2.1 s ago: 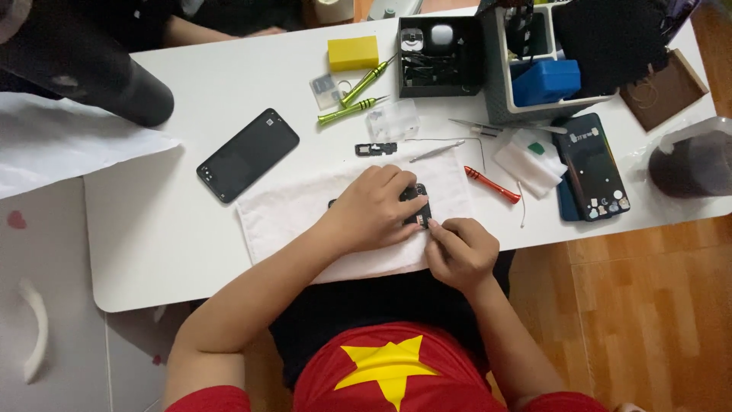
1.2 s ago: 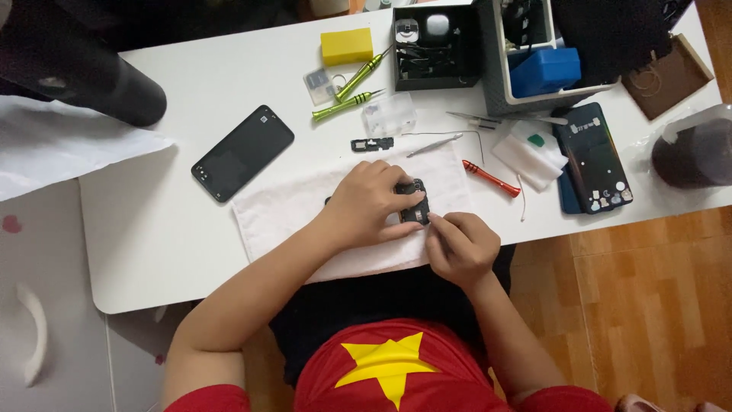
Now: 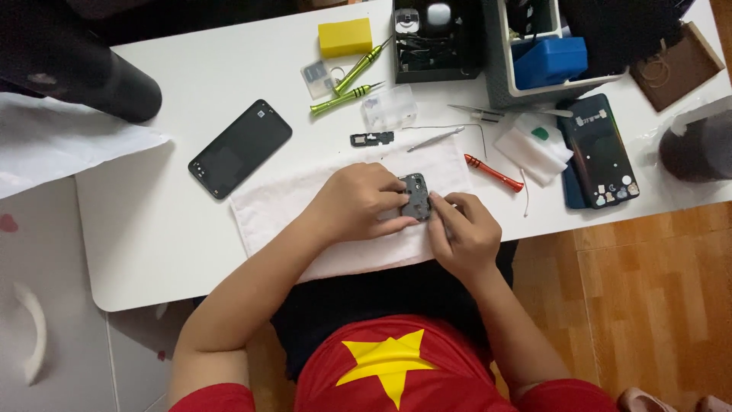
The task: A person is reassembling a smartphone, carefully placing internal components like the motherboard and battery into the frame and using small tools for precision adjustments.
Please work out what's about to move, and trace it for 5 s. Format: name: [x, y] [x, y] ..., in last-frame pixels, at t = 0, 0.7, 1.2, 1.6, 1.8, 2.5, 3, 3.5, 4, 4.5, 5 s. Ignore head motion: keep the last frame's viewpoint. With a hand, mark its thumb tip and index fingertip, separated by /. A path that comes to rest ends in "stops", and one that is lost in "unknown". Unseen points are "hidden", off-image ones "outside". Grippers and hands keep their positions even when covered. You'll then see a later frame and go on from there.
silver pry tool: [435, 140] [435, 140] [435, 140] [435, 140] [435, 140] [435, 140] [435, 140] [435, 140] [435, 140] [429, 143] [474, 118]
left hand: [416, 219]/[409, 201] [406, 221]/[400, 201] [420, 212]/[412, 195] [421, 212]/[414, 193] [411, 211]/[400, 197] [355, 144]/[359, 135] [357, 147]/[358, 133] [364, 156]/[360, 148] [341, 143]/[345, 139] [370, 145]/[380, 125] [386, 126]/[407, 109]
right hand: [440, 207]/[432, 197] [443, 205]/[436, 196] [440, 206]/[430, 194] [431, 212]/[427, 207] [431, 212]/[427, 206] [441, 203]/[427, 194] [441, 199]/[432, 187] [440, 199]/[432, 189] [442, 198]/[432, 187] [440, 144]/[431, 140] [494, 132]/[486, 131]

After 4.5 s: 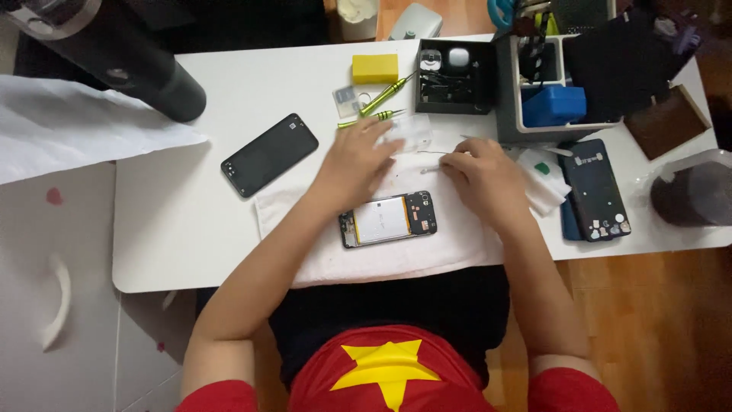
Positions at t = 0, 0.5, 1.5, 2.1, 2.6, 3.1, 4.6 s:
red screwdriver: [498, 193] [498, 193] [482, 141] [461, 113] [461, 114] [461, 113] [486, 120]
silver pry tool: [441, 166] [483, 147] [466, 142] stops
left hand: [389, 162]/[400, 145] [404, 147]/[425, 134] stops
right hand: [452, 167]/[444, 163] [501, 161]/[494, 159] [482, 113]/[477, 118] [467, 104]/[455, 118] [465, 104]/[453, 117] [464, 103]/[453, 115] [474, 117]/[473, 142]

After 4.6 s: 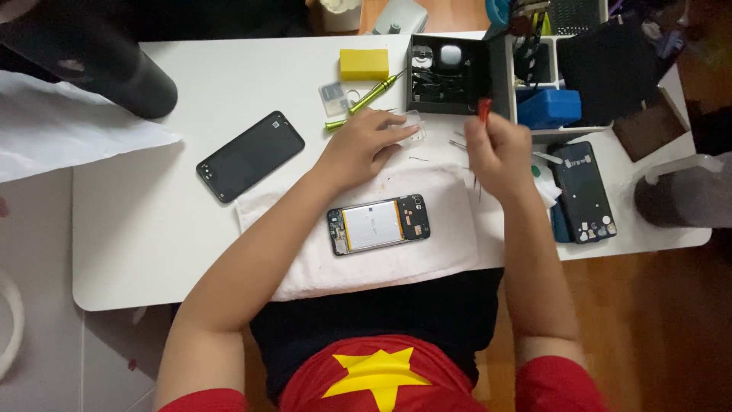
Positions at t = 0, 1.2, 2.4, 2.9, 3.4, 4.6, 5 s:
red screwdriver: [483, 124] [472, 195] stops
long metal tweezers: [534, 153] [514, 156] [608, 210] [568, 198] [536, 131] [470, 144] [480, 144]
silver pry tool: [460, 145] hidden [463, 136] [496, 157] hidden hidden hidden
left hand: [397, 145]/[416, 131] [397, 144]/[415, 131] [491, 150]/[484, 145] [509, 134]/[494, 123] [404, 147]/[407, 137] [402, 146]/[406, 137] [403, 144]/[407, 130]
right hand: [471, 120]/[468, 145] [534, 161]/[537, 164] [646, 228]/[626, 214] [600, 194]/[556, 169] [509, 125]/[497, 122] [458, 139]/[449, 141] [470, 138]/[460, 140]

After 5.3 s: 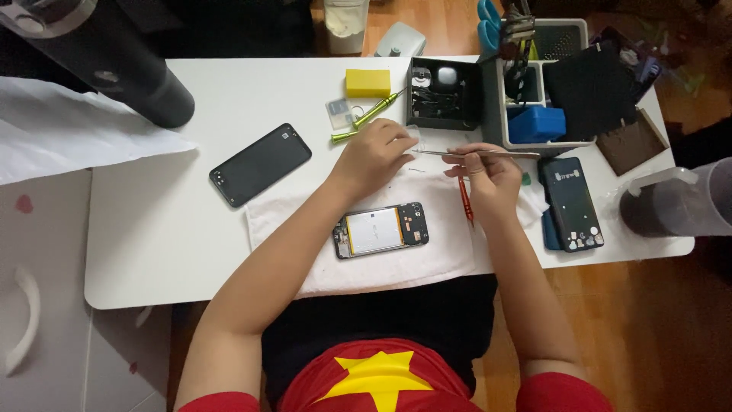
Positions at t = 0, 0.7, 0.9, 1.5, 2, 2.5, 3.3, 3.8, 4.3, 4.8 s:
long metal tweezers: [477, 153] [491, 166] [492, 167] [491, 168] [494, 168] [487, 232] [471, 240] stops
left hand: [409, 154]/[413, 143] [420, 160]/[426, 155] [419, 162]/[426, 154] [420, 161]/[425, 151] [423, 160]/[426, 152] [415, 164]/[415, 158] [406, 200]/[411, 195] stops
right hand: [471, 151]/[460, 153] [493, 164]/[478, 163] [492, 167]/[478, 165] [486, 167]/[474, 167] [492, 168]/[480, 168] [477, 226]/[468, 225] [456, 235]/[451, 234] stops

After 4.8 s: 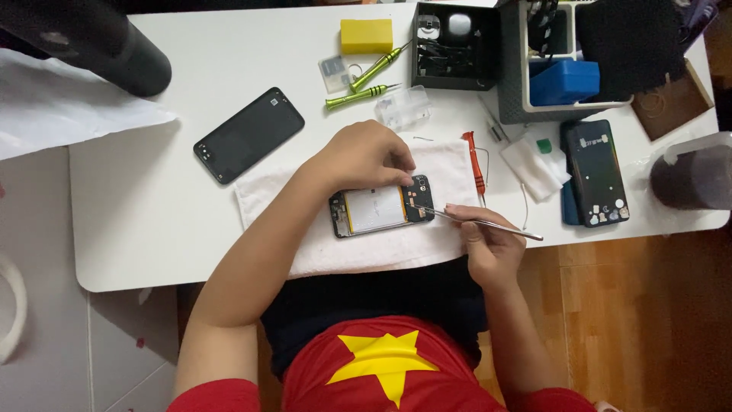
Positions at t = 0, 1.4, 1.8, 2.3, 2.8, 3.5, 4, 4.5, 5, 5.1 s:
red screwdriver: [476, 164] [476, 164] [476, 164] [509, 152] [481, 196] [467, 198] [460, 199] [443, 207] [424, 183] [425, 180]
long metal tweezers: [483, 223] [516, 188] [515, 191] [513, 194] stops
left hand: [409, 181]/[412, 168] [411, 204]/[410, 170] [411, 205]/[410, 169] [409, 205]/[410, 169] [409, 206]/[412, 170] [407, 201]/[410, 169] [408, 200]/[411, 169] [404, 189]/[409, 171] [419, 156]/[416, 139] [424, 207]/[422, 174]
right hand: [462, 218]/[456, 216] [507, 202]/[509, 183] [482, 181]/[491, 172] [484, 168]/[485, 175] [450, 188]/[445, 190] [440, 192]/[439, 193] [436, 192]/[435, 193] [410, 194]/[428, 202] [383, 184]/[403, 191] [389, 181]/[408, 196]

